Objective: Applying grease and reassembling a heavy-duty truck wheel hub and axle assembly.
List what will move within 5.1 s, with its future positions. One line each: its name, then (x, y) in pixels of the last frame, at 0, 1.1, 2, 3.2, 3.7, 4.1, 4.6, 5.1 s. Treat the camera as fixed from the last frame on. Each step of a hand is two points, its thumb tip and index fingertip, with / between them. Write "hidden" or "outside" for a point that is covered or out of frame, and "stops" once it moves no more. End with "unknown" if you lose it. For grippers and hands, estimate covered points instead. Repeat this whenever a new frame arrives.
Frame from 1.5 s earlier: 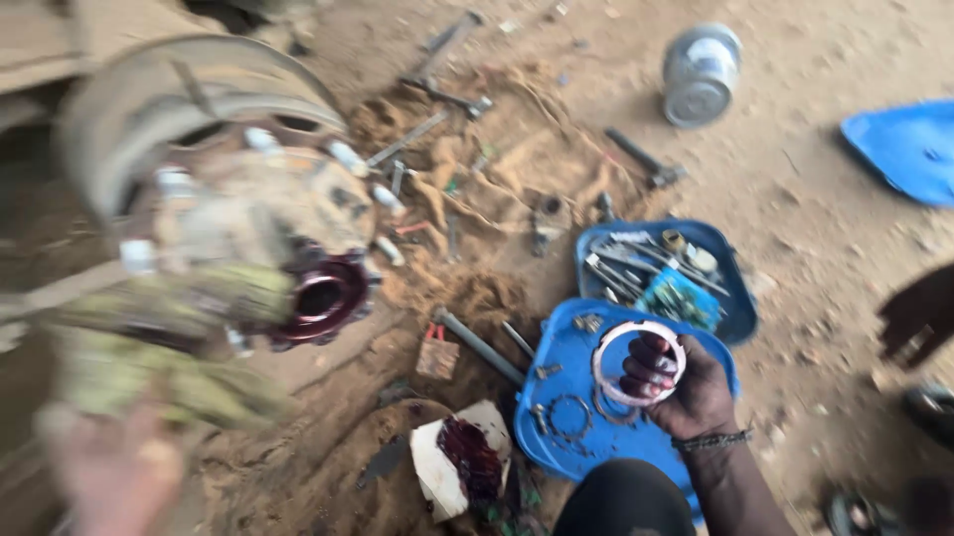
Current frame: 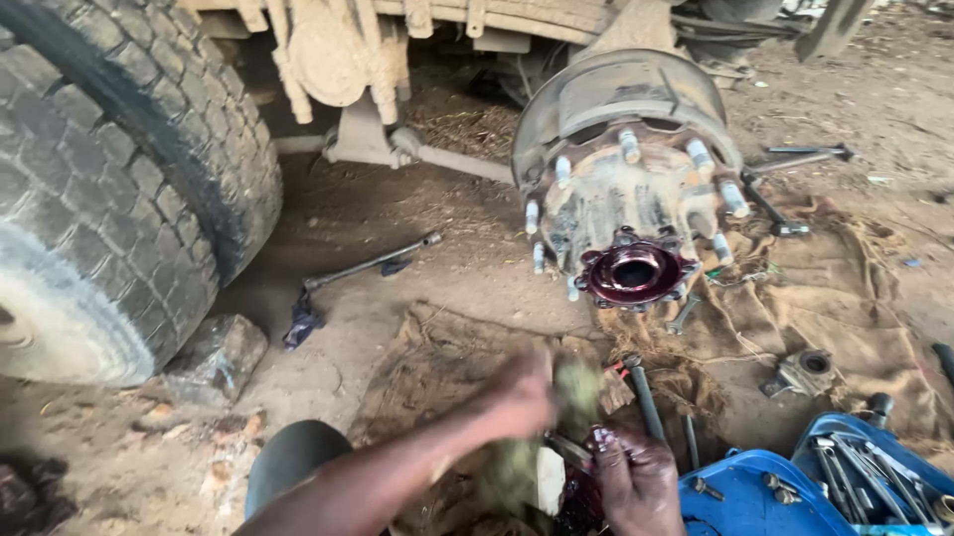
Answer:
notched metal ring nut: (578, 451) (595, 410) (584, 428) (598, 429) (613, 418) (611, 429) (643, 419) (620, 414)
olive green rag: (544, 424) (552, 414) (564, 412) (556, 463) (546, 417) (557, 442) (539, 435) (578, 462)
left hand: (559, 388)/(567, 378) (538, 366)/(555, 364) (566, 379)/(561, 366) (554, 406)/(567, 416) (553, 386)/(569, 371) (573, 400)/(583, 395) (553, 396)/(558, 382) (568, 386)/(576, 404)
right hand: (612, 432)/(598, 445) (595, 423)/(584, 423) (591, 430)/(589, 418) (629, 411)/(617, 433) (668, 407)/(649, 426) (633, 425)/(623, 440) (710, 403)/(671, 426) (678, 420)/(655, 431)

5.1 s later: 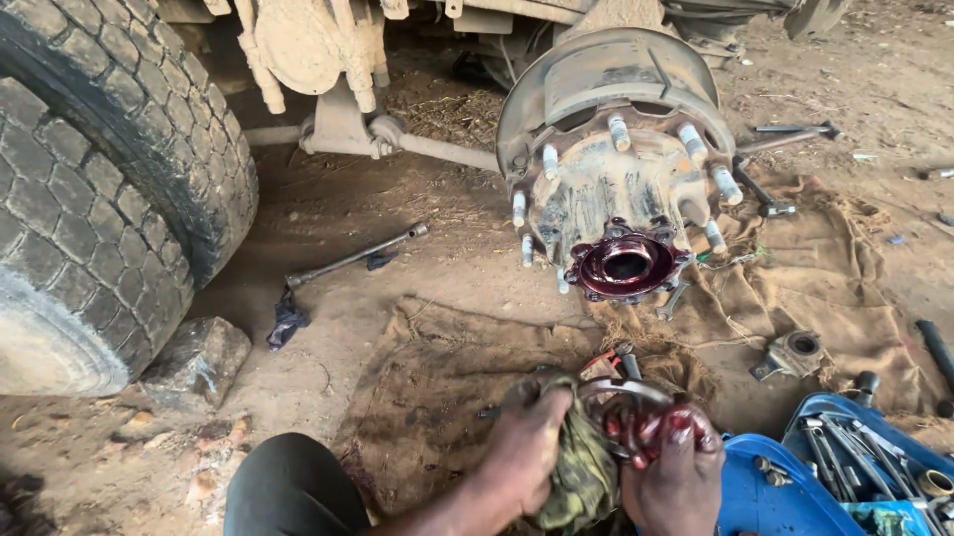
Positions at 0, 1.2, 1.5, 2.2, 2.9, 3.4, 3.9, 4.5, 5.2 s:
notched metal ring nut: (623, 412) (650, 391) (645, 388) (591, 393) (528, 367) (495, 369) (518, 378) (509, 365) (541, 369)
olive green rag: (578, 462) (562, 471) (592, 476) (560, 480) (578, 429) (600, 406) (575, 399) (585, 364) (569, 423)
left hand: (567, 382)/(576, 401) (567, 408)/(571, 399) (586, 418)/(590, 406) (556, 392)/(570, 367) (516, 354)/(529, 368) (471, 356)/(490, 364) (498, 354)/(513, 354) (487, 335)/(493, 366) (527, 358)/(532, 354)
right hand: (684, 419)/(659, 430) (723, 387)/(676, 412) (727, 396)/(667, 410) (627, 397)/(595, 408) (640, 398)/(622, 373) (639, 366)/(623, 343) (581, 356)/(600, 325) (581, 394)/(579, 353) (583, 396)/(573, 382)

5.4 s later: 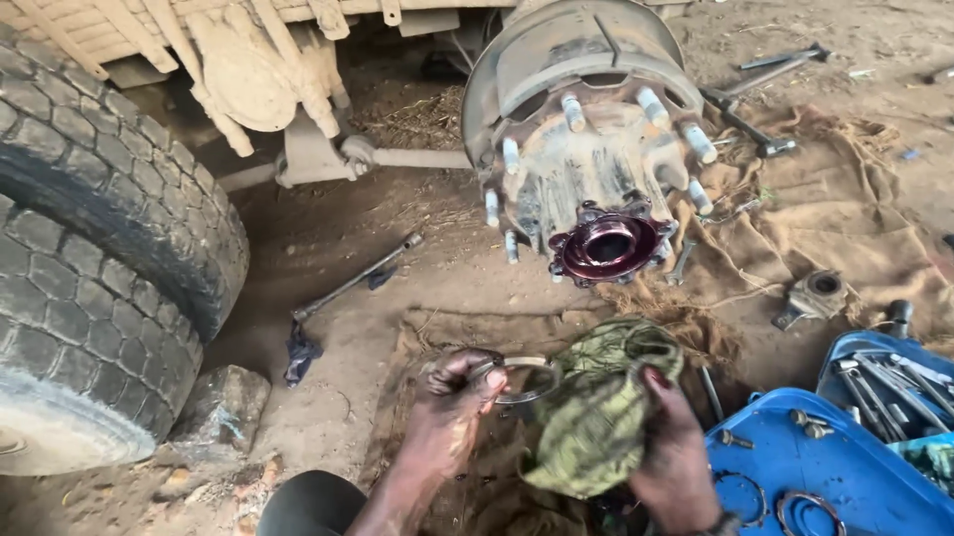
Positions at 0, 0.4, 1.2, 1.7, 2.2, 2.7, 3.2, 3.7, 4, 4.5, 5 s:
notched metal ring nut: (522, 380) (518, 395) (506, 379) (471, 356) (506, 360) (508, 359) (512, 358) (563, 401) (567, 407) (561, 405) (524, 407)
olive green rag: (596, 409) (551, 423) (534, 413) (549, 418) (550, 380) (595, 412) (565, 457) (590, 499) (589, 493) (579, 491) (587, 509)
left hand: (496, 385)/(499, 372) (514, 404)/(518, 396) (458, 385)/(460, 380) (411, 339)/(437, 358) (430, 348)/(468, 365) (429, 348)/(485, 355) (526, 398)/(534, 372) (544, 468)/(566, 441) (530, 426)/(525, 380) (523, 406)/(527, 379) (477, 356)/(560, 355)
right hand: (652, 378)/(630, 368) (569, 391)/(558, 371) (556, 383)/(541, 367) (569, 385)/(552, 375) (563, 350)/(556, 341) (595, 405)/(594, 374) (595, 405)/(592, 416) (589, 445)/(575, 430) (600, 437)/(585, 424) (566, 465)/(559, 439) (576, 490)/(581, 482)

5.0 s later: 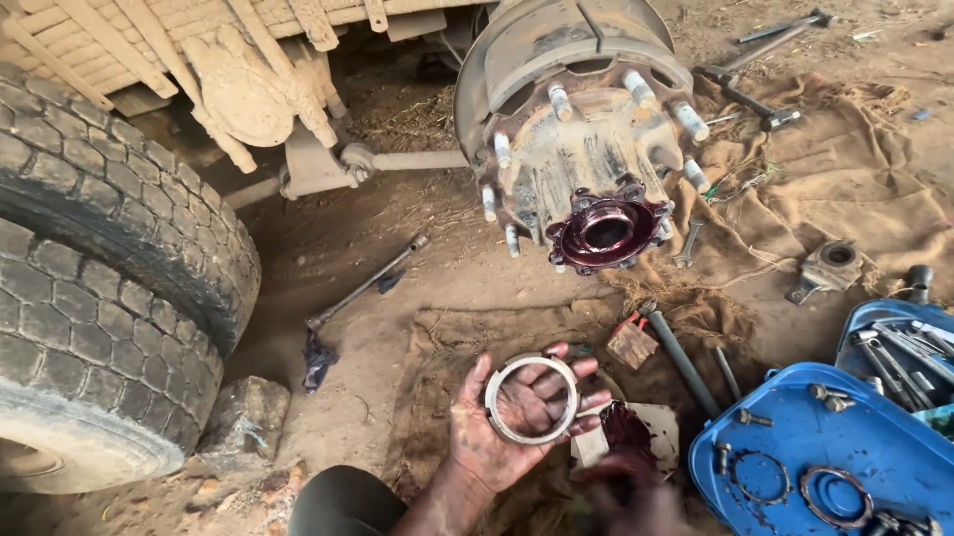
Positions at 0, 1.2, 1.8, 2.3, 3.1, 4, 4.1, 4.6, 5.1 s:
notched metal ring nut: (531, 399) (564, 326) (581, 242) stops
olive green rag: (604, 499) (546, 470) stops
left hand: (483, 350)/(566, 346) (535, 267)/(584, 283) (556, 128)/(550, 108) stops
right hand: (592, 480)/(597, 473) (536, 361)/(592, 290) (556, 265)/(618, 221) (556, 266)/(617, 224) (551, 251)/(604, 250) (548, 263)/(623, 238) (549, 263)/(622, 238) (552, 265)/(625, 232) (556, 267)/(615, 220)

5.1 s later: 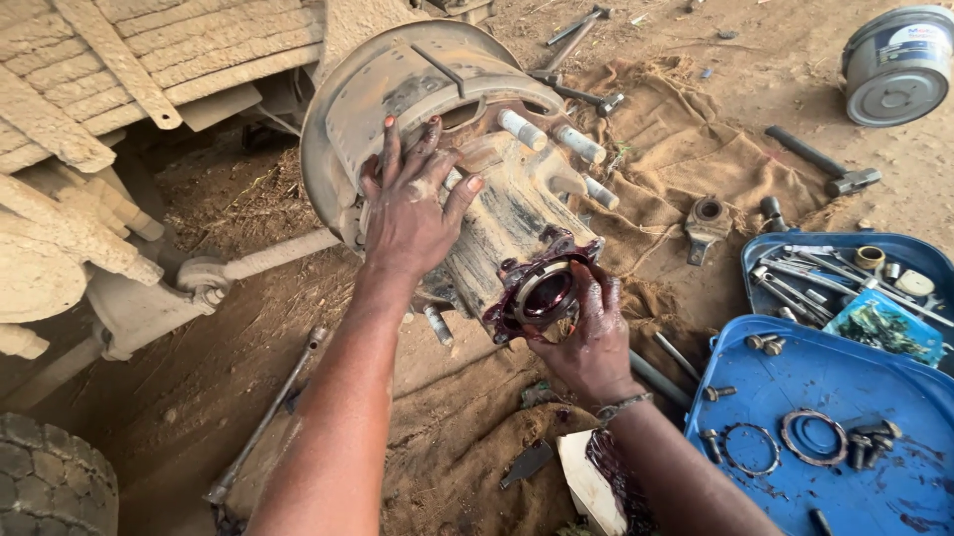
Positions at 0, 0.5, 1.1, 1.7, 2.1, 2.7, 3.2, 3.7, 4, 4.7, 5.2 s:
notched metal ring nut: (547, 292) (545, 293) (546, 293) (546, 293) (546, 287) (543, 292) (543, 286) (536, 292) (533, 291) (528, 292) (538, 291)
left hand: (479, 183)/(458, 163) (479, 184)/(458, 164) (479, 183)/(458, 164) (475, 179)/(454, 156) (476, 178)/(457, 158) (473, 178)/(455, 154) (471, 177)/(452, 155) (465, 183)/(450, 162) (460, 175)/(448, 159) (454, 180)/(438, 159) (447, 184)/(431, 162)
right hand: (529, 330)/(576, 259) (537, 340)/(566, 262) (543, 294)/(547, 306) (533, 314)/(583, 272) (512, 306)/(580, 270) (522, 319)/(580, 259) (531, 317)/(583, 274) (537, 294)/(543, 309) (780, 284)/(885, 240) (492, 337)/(543, 263) (843, 274)/(865, 262)

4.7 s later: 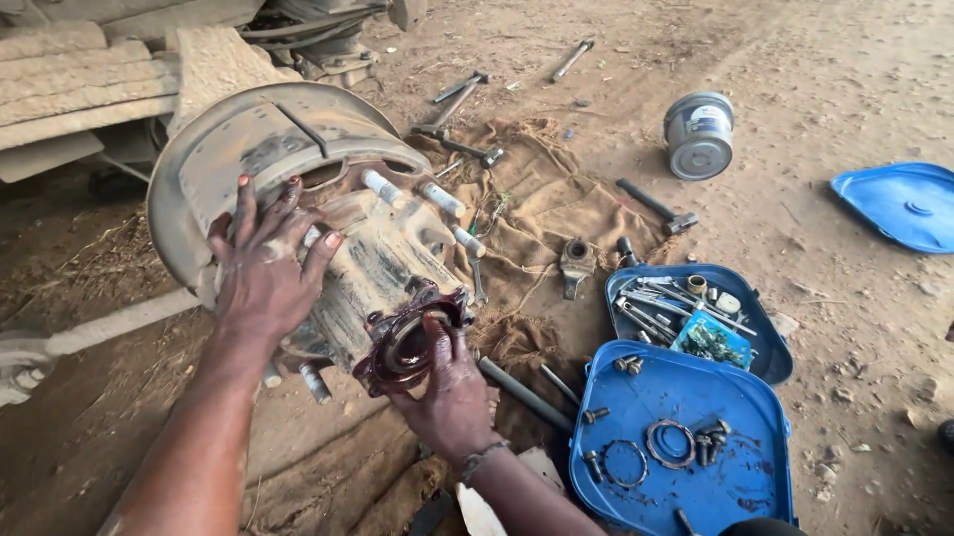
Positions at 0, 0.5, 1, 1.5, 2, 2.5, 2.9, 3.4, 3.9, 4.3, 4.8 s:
notched metal ring nut: (417, 342) (425, 340) (425, 340) (425, 340) (425, 340) (425, 340) (425, 340) (440, 326) (443, 329) stops
small silver wrench: hidden hidden (947, 291) (869, 346) (803, 392) (746, 432) stops
left hand: (336, 236)/(320, 216) (329, 241)/(313, 219) (328, 242)/(310, 219) (333, 240)/(315, 220) (335, 239)/(315, 215) (338, 242)/(318, 220) (351, 236)/(329, 217) (359, 229)/(338, 216) stops
right hand: (386, 392)/(431, 311) (677, 301)/(691, 290) (923, 292)/(894, 296) (899, 304)/(877, 312) (814, 289)/(804, 303) (797, 275)/(790, 293) (465, 382)/(491, 323) (411, 354)/(463, 331) (423, 366)/(468, 302) (437, 345)/(429, 354) (447, 399)/(447, 354)

